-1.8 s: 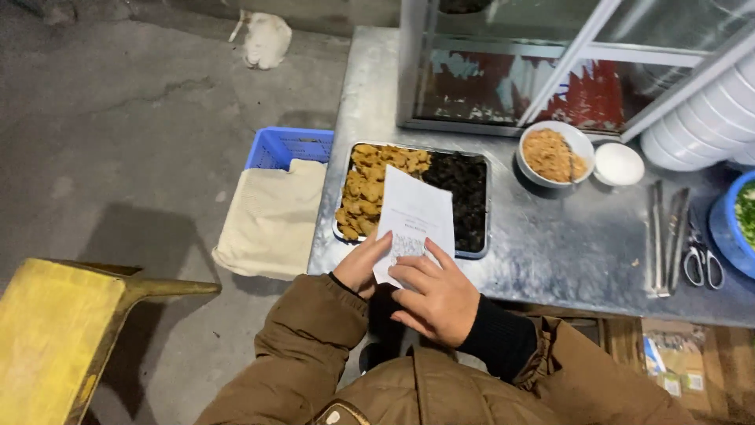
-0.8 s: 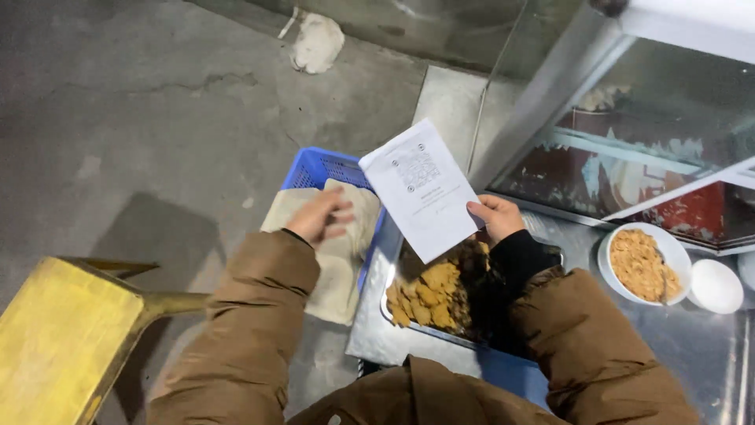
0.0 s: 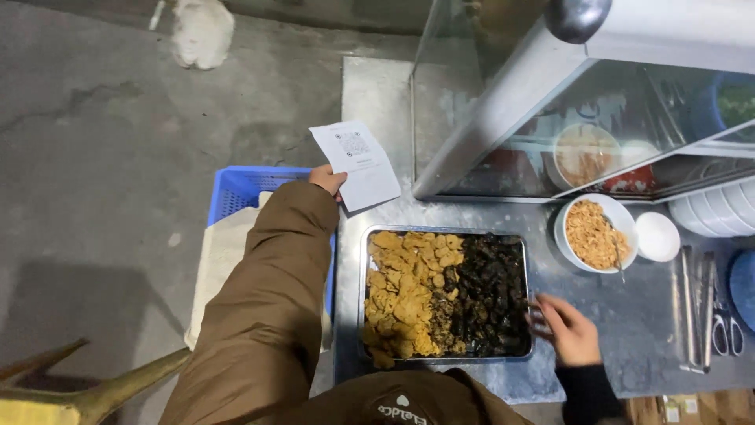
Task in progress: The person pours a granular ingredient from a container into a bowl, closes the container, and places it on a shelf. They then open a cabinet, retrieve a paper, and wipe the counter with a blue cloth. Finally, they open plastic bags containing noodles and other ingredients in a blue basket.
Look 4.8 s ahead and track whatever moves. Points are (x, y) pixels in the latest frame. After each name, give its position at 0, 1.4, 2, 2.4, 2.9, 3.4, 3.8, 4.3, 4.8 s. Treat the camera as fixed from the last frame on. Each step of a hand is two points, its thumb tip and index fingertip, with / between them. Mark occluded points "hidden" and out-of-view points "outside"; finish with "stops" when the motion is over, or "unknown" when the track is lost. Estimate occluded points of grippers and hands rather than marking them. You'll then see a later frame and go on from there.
white paper with QR code: (356, 165) (378, 153) (376, 178) stops
wooden drawer: (684, 410) (684, 410) (684, 410) (684, 410) (684, 410) (698, 413) (715, 408) (749, 399) outside
left hand: (344, 174)/(346, 177) (379, 195)/(367, 171) (554, 370)/(564, 357) (629, 424)/(632, 401) (618, 392)/(612, 361) (647, 399)/(617, 356) (638, 393)/(611, 350) (653, 398)/(621, 353) (687, 413)/(643, 362)
right hand: (543, 305)/(537, 297) (584, 423)/(582, 415) outside outside outside outside outside (731, 405)/(720, 404) (728, 362)/(738, 330)

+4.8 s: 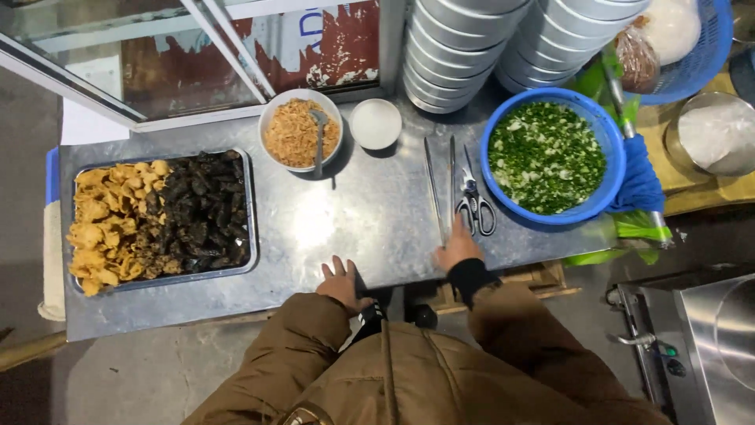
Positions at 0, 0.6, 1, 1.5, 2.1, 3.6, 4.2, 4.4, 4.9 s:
metal tongs: (441, 191) (423, 218) (445, 235) (448, 242) (416, 242) (445, 167) stops
right hand: (439, 247)/(457, 213) (438, 280)/(444, 246) (445, 295)/(459, 259) (452, 302)/(463, 263) (438, 293)/(438, 256) (392, 210)/(384, 204) (410, 204)/(414, 201) (387, 216)/(408, 204) (394, 212)/(399, 209)

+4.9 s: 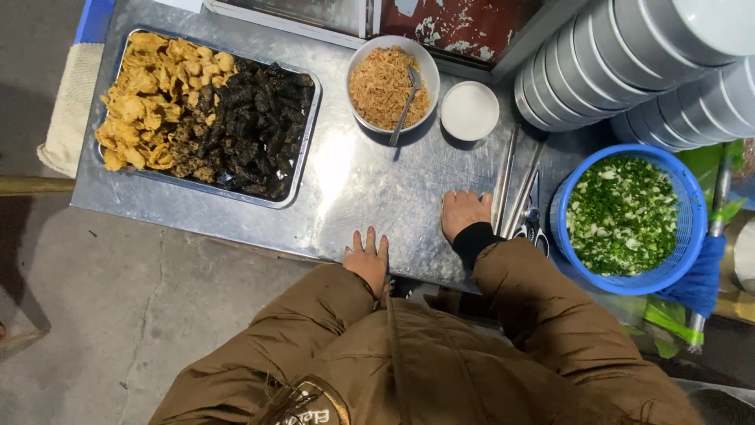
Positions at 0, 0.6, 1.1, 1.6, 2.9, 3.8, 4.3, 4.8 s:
blue cloth: (701, 277) (701, 277) (701, 277) (701, 277) outside (372, 286) (349, 211) (432, 185)
left hand: (386, 289)/(383, 238) (379, 280)/(382, 237) (386, 293)/(383, 237) (386, 294)/(383, 237) (473, 292)/(453, 254) (359, 246)/(358, 253) (378, 212)/(359, 183) (460, 201)/(472, 170)
right hand: (446, 208)/(453, 208) (426, 100)/(416, 85) (440, 193)/(457, 198) (430, 113)/(434, 109) outside (364, 290)/(354, 278) (404, 300)/(398, 291) (479, 258)/(511, 239)

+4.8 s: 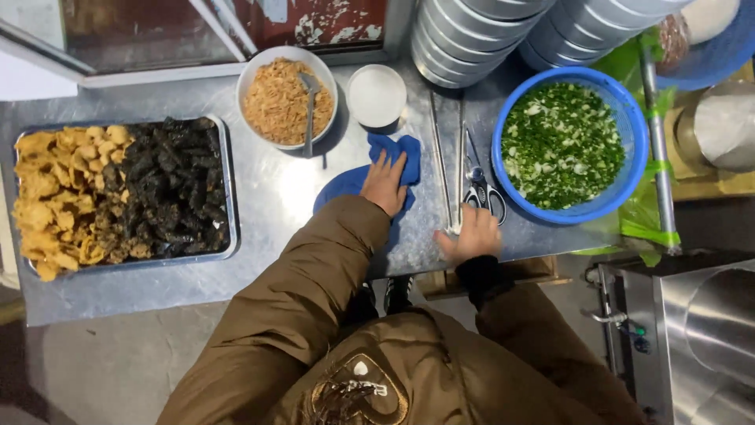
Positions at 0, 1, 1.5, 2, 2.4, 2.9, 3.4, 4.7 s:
wooden drawer: (519, 274) (519, 274) (503, 277) (501, 262) hidden hidden hidden hidden
black-handled scissors: (479, 185) (491, 185) (497, 203) stops
blue cloth: (372, 179) (317, 247) (338, 251) (319, 240) (384, 253) (409, 256) (392, 205) (422, 177)
left hand: (404, 185)/(404, 151) (328, 251)/(344, 232) (372, 275)/(395, 268) (348, 252)/(354, 225) (402, 265)/(407, 244) (382, 222)/(387, 217) (415, 214)/(370, 179) (716, 164)/(723, 149)
right hand: (441, 234)/(464, 206) (469, 223)/(484, 205) (492, 295)/(486, 306) (484, 271)/(483, 266) (436, 266)/(437, 271) (403, 289)/(412, 294) (639, 347)/(649, 327) outside

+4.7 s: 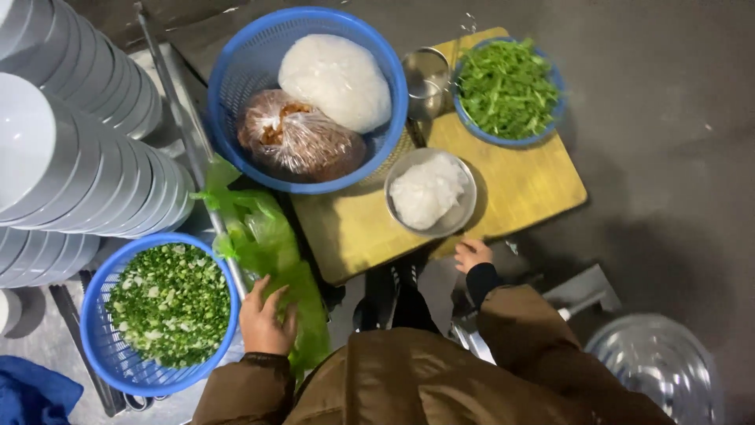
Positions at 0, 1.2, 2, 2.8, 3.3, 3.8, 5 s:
large blue plastic basket: (308, 100) (308, 86) (312, 118) (328, 138) stops
plastic bag of white noodles: (335, 81) (335, 81) (335, 81) (335, 81) (366, 133) (354, 125) (364, 128)
metal noodle strainer: (425, 78) (425, 78) (426, 63) (427, 51) stops
steel bowl with white bag: (431, 192) (498, 185) (472, 177) stops
left hand: (291, 302)/(285, 289) (356, 183)/(355, 162) (372, 191)/(363, 200) (356, 215)/(350, 207) (362, 203)/(356, 203) (367, 181)/(362, 179) (404, 212)/(394, 198)
right hand: (457, 243)/(459, 239) (481, 237)/(482, 246) (458, 24)/(462, 25) (446, 72)/(474, 70) (360, 129)/(362, 124) (375, 106)/(382, 109) (373, 65)/(372, 64)

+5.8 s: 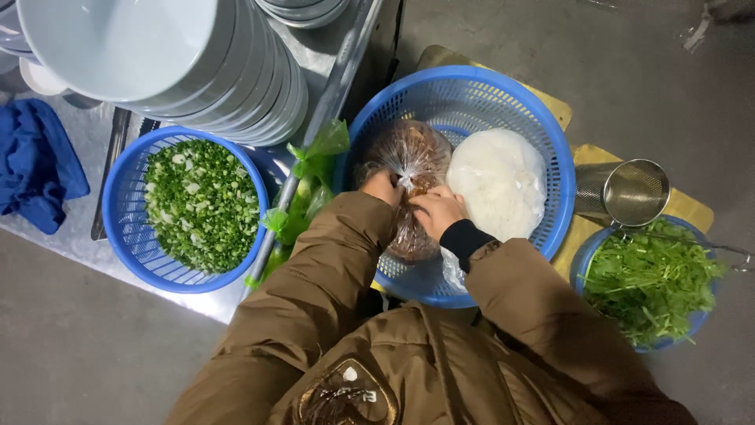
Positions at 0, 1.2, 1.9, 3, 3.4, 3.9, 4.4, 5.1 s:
plastic bag of brown noodles: (407, 187) (402, 186) (403, 187) (398, 190) (404, 185) (406, 172) (413, 165) (413, 165)
left hand: (403, 185)/(396, 182) (399, 185)/(401, 181) (405, 193)/(403, 186) (391, 223)/(387, 218) (384, 256)/(382, 240) (363, 231)/(359, 241) (394, 205)/(391, 186) (474, 295)/(478, 278)
right hand: (418, 210)/(414, 202) (408, 184)/(414, 183) (437, 171)/(449, 171) (412, 173)/(410, 166) (456, 148)/(445, 119) (454, 94)/(453, 85) (602, 224)/(602, 206) (547, 349)/(559, 350)

